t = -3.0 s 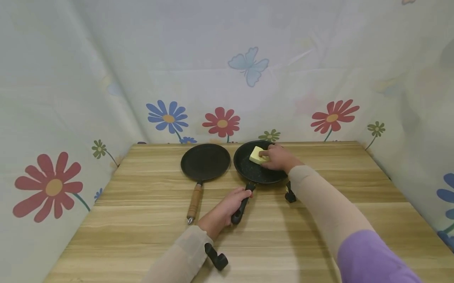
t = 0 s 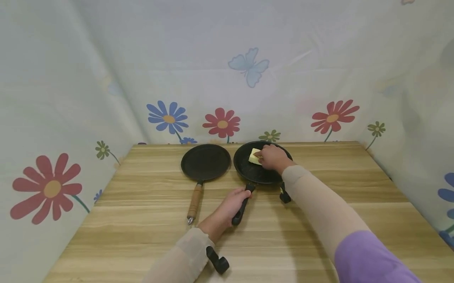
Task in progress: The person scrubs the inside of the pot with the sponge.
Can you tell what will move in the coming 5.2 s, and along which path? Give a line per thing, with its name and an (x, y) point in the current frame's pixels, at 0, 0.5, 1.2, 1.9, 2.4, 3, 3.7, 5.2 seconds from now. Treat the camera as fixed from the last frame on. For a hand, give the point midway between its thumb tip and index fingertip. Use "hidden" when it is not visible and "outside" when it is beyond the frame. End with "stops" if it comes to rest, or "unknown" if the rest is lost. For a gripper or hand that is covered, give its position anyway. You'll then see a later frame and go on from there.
yellow sponge: (256, 156) (261, 156) (267, 162) (265, 167) (260, 169) (254, 168) (252, 168) (267, 175)
right hand: (251, 157) (256, 157) (262, 162) (262, 170) (255, 168) (249, 170) (248, 168) (268, 174)

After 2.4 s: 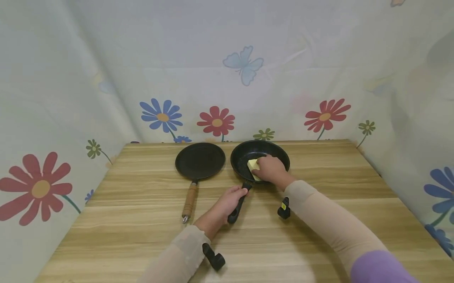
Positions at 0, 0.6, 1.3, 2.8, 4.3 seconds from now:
yellow sponge: (255, 167) (248, 166) (247, 166) (262, 173) (244, 163)
right hand: (250, 167) (244, 168) (242, 166) (263, 172) (240, 164)

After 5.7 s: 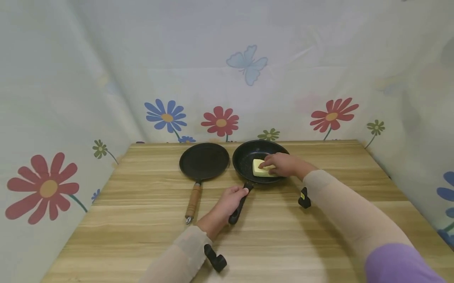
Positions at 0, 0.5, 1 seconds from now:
yellow sponge: (262, 167) (251, 169) hidden
right hand: (258, 170) (248, 172) unknown

